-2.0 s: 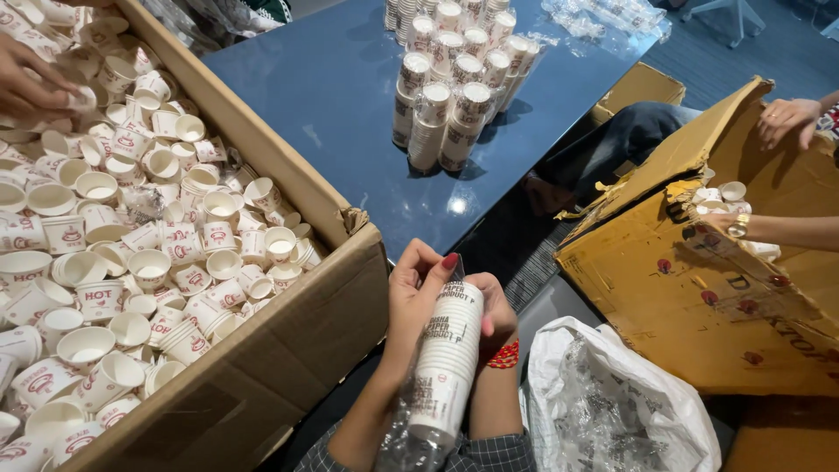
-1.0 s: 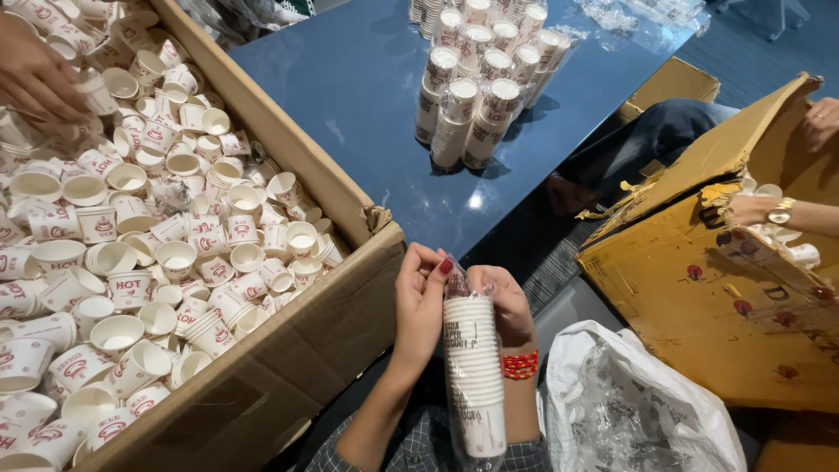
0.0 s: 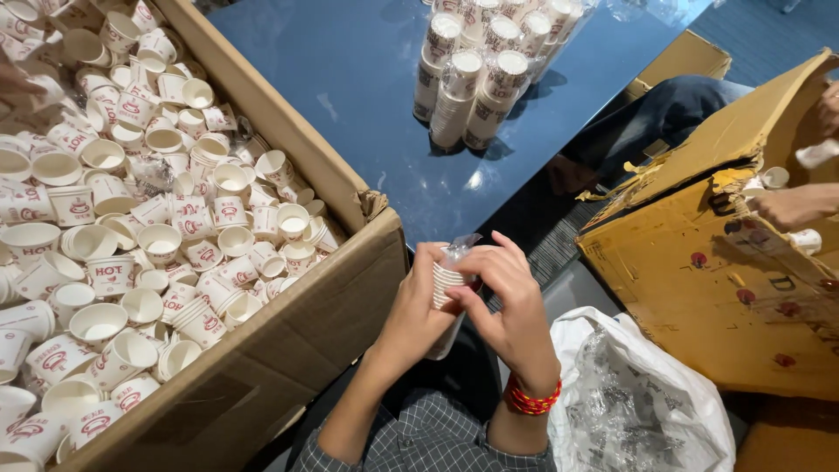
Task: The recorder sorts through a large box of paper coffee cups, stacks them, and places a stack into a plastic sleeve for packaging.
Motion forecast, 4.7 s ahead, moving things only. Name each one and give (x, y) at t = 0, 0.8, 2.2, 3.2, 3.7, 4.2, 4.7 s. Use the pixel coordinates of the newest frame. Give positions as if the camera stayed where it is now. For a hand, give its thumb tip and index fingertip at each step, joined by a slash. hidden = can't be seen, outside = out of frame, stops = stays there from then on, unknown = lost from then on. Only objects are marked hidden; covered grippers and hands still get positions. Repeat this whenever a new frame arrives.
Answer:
stack of paper cups in a clear plastic sleeve: (446, 299) (450, 299) (469, 118) (487, 33) (485, 39) (470, 51) (470, 51)
left hand: (467, 292)/(448, 256) (436, 253)/(465, 262) (162, 364)/(117, 350) (190, 299)/(162, 284) (216, 275)/(192, 261) (256, 272)/(247, 245) (150, 271)/(133, 236)
right hand: (458, 286)/(465, 270) (492, 285)/(480, 261) (440, 164)/(521, 126) (453, 85)/(534, 46) (455, 85)/(531, 53) (469, 100)/(522, 78) (471, 109)/(494, 89)

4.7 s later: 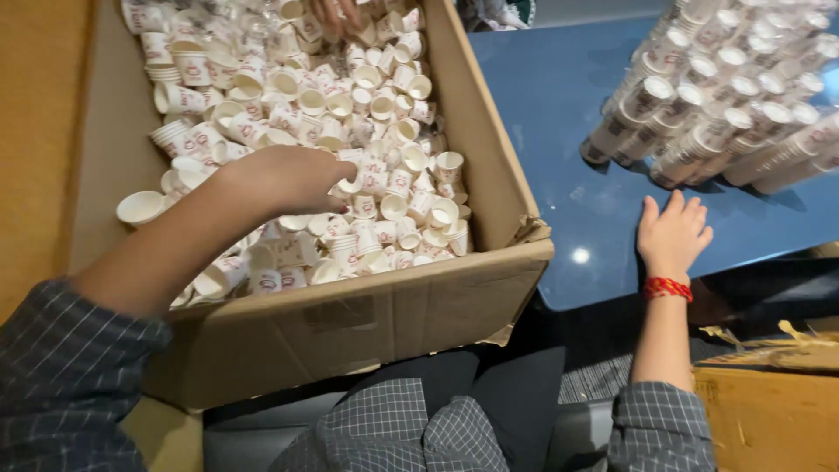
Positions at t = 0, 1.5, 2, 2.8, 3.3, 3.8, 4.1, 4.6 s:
short stack of white paper cups: hidden (364, 129) (353, 127) (335, 131) (302, 191) (298, 226) (320, 213) (335, 146)
left hand: (344, 209)/(344, 179) (307, 70)/(319, 74) (347, 109)/(338, 91) (299, 54)/(332, 84) (300, 76)/(297, 86) (311, 100)/(296, 97) (311, 166)/(291, 150) (320, 169)/(324, 122)
right hand: (649, 200)/(682, 191) (344, 150)/(363, 91) (337, 150)/(352, 65) (337, 125)/(332, 102) (312, 211)/(285, 169) (320, 246)/(273, 206) (356, 228)/(308, 200) (338, 173)/(324, 117)

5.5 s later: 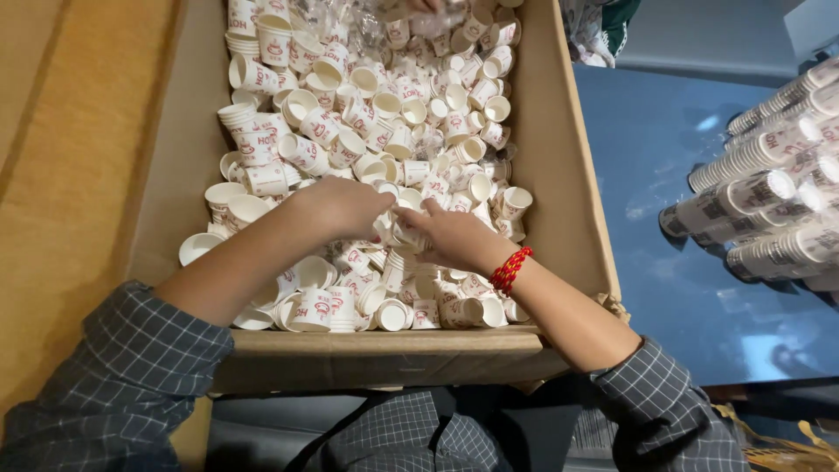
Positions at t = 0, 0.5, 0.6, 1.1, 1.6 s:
short stack of white paper cups: (409, 229) (412, 251) (413, 249) (418, 229) (415, 200)
left hand: (371, 240)/(376, 208) (376, 249)/(378, 212) (376, 249)/(377, 211) (367, 248)/(376, 203) (390, 235)/(399, 185)
right hand: (422, 257)/(407, 210) (435, 270)/(412, 238) (437, 269)/(413, 240) (431, 242)/(419, 197) (415, 222)/(418, 193)

